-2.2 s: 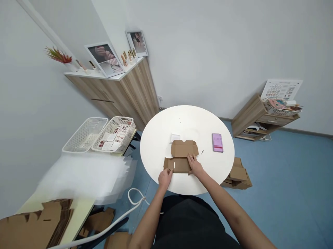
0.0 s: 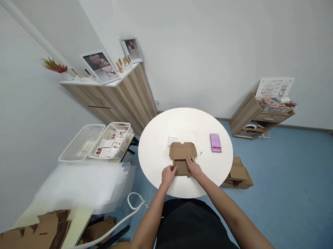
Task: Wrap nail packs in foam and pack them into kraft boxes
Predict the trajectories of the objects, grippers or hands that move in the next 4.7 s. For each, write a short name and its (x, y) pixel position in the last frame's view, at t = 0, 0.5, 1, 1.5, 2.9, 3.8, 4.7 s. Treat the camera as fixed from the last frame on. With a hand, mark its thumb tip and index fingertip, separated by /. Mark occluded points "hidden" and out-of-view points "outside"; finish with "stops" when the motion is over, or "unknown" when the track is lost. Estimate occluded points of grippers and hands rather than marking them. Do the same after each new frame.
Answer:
kraft mailer box: (183, 160) (182, 160) (188, 157) (189, 152) (187, 147) (184, 149) (180, 161)
foam-wrapped nail pack: (173, 140) (173, 140) (173, 140) (172, 140) (183, 153) (181, 155) hidden
left hand: (175, 167)/(175, 169) (174, 166)/(172, 166) (176, 159)/(175, 160) (170, 141)/(168, 135) (179, 148)/(178, 147) unknown
right hand: (189, 178)/(185, 158) (188, 179)/(185, 158) (187, 176)/(190, 157) (182, 167)/(191, 153) (181, 160)/(189, 148) (196, 145)/(198, 145) (188, 172)/(189, 160)

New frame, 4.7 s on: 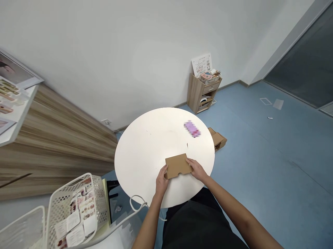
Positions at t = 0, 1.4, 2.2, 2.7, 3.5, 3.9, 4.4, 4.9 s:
kraft mailer box: (178, 166) (175, 163) (175, 163) (175, 164) (176, 164) (172, 167) (171, 165) (227, 149)
left hand: (168, 176)/(168, 165) (164, 161)/(167, 165) (165, 161)/(166, 164) (165, 165)/(165, 164) (175, 172)/(171, 160) (172, 174)/(174, 161) (169, 170)/(172, 161) (223, 155)/(229, 150)
right hand: (190, 169)/(185, 159) (183, 157)/(181, 157) (183, 157)/(182, 158) (183, 157)/(182, 155) (181, 161)/(179, 153) (178, 172)/(174, 161) (177, 172)/(173, 161) (235, 147)/(231, 147)

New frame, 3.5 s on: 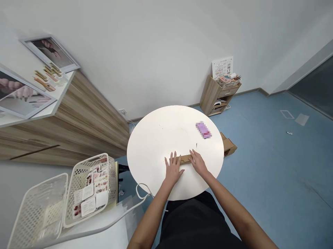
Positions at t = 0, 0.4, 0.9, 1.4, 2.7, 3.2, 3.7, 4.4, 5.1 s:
kraft mailer box: (184, 160) (180, 162) (179, 160) (238, 155) (221, 131) (219, 134) (235, 136) hidden hidden
left hand: (181, 168)/(180, 155) (179, 169)/(182, 157) (176, 165)/(180, 157) (233, 161)/(241, 157) (220, 134)/(215, 133) (222, 138)/(214, 138) (234, 138)/(229, 137) (210, 240)/(203, 235) outside
right hand: (189, 158)/(188, 151) (184, 168)/(182, 157) (184, 168)/(182, 157) (248, 154)/(243, 154) unknown

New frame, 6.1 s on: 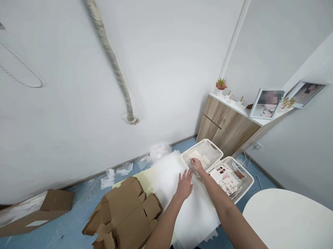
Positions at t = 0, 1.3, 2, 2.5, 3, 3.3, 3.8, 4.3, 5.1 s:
clear plastic nail case: (191, 164) hidden hidden outside outside (320, 244) (320, 244) (320, 244) outside
card of press-on nails: hidden hidden hidden hidden hidden hidden hidden (249, 169) outside
left hand: (190, 186)/(193, 172) outside outside outside/(274, 239) (250, 210)/(255, 208) (229, 196)/(232, 192) (229, 197)/(232, 194) (231, 193)/(234, 185) outside
right hand: (189, 159)/(189, 163) outside outside outside outside (269, 197)/(268, 193) (241, 174)/(239, 171) (242, 174)/(241, 177) outside

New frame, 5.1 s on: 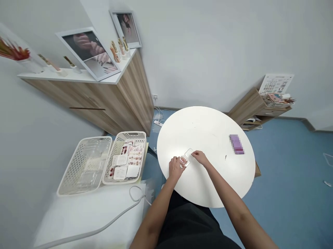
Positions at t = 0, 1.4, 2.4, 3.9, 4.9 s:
clear plastic nail case: (186, 158) (192, 163) (203, 153) (206, 151) (206, 151)
card of press-on nails: (183, 162) (190, 162) (201, 153) (206, 151) (206, 151)
white foam sheet: (91, 216) (91, 216) (91, 216) (97, 225) (187, 168)
left hand: (184, 165)/(181, 158) (188, 174)/(191, 164) (194, 169)/(195, 158) (139, 230)/(142, 215) (201, 175)/(193, 167)
right hand: (192, 154)/(192, 156) (195, 170)/(190, 164) (201, 156)/(203, 150) (152, 195)/(141, 196) (216, 174)/(208, 169)

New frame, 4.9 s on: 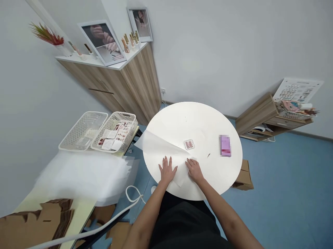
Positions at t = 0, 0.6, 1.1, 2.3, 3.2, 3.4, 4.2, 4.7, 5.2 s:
clear plastic nail case: (189, 145) (189, 145) (191, 143) (180, 156) (179, 162) stops
card of press-on nails: (189, 145) (189, 145) (191, 143) (180, 156) hidden hidden hidden hidden hidden
white foam sheet: (165, 156) (171, 155) (173, 153) (180, 152) (178, 152) (178, 152) (179, 151) (178, 153) (178, 154)
left hand: (176, 166)/(171, 157) (175, 163)/(170, 150) unknown
right hand: (192, 169)/(185, 163) (191, 154)/(192, 147) (191, 148)/(193, 140) (183, 174)/(183, 165) (186, 159)/(187, 161) (188, 160)/(187, 156) (184, 161)/(183, 159) (183, 160)/(181, 155) (184, 170)/(180, 159)

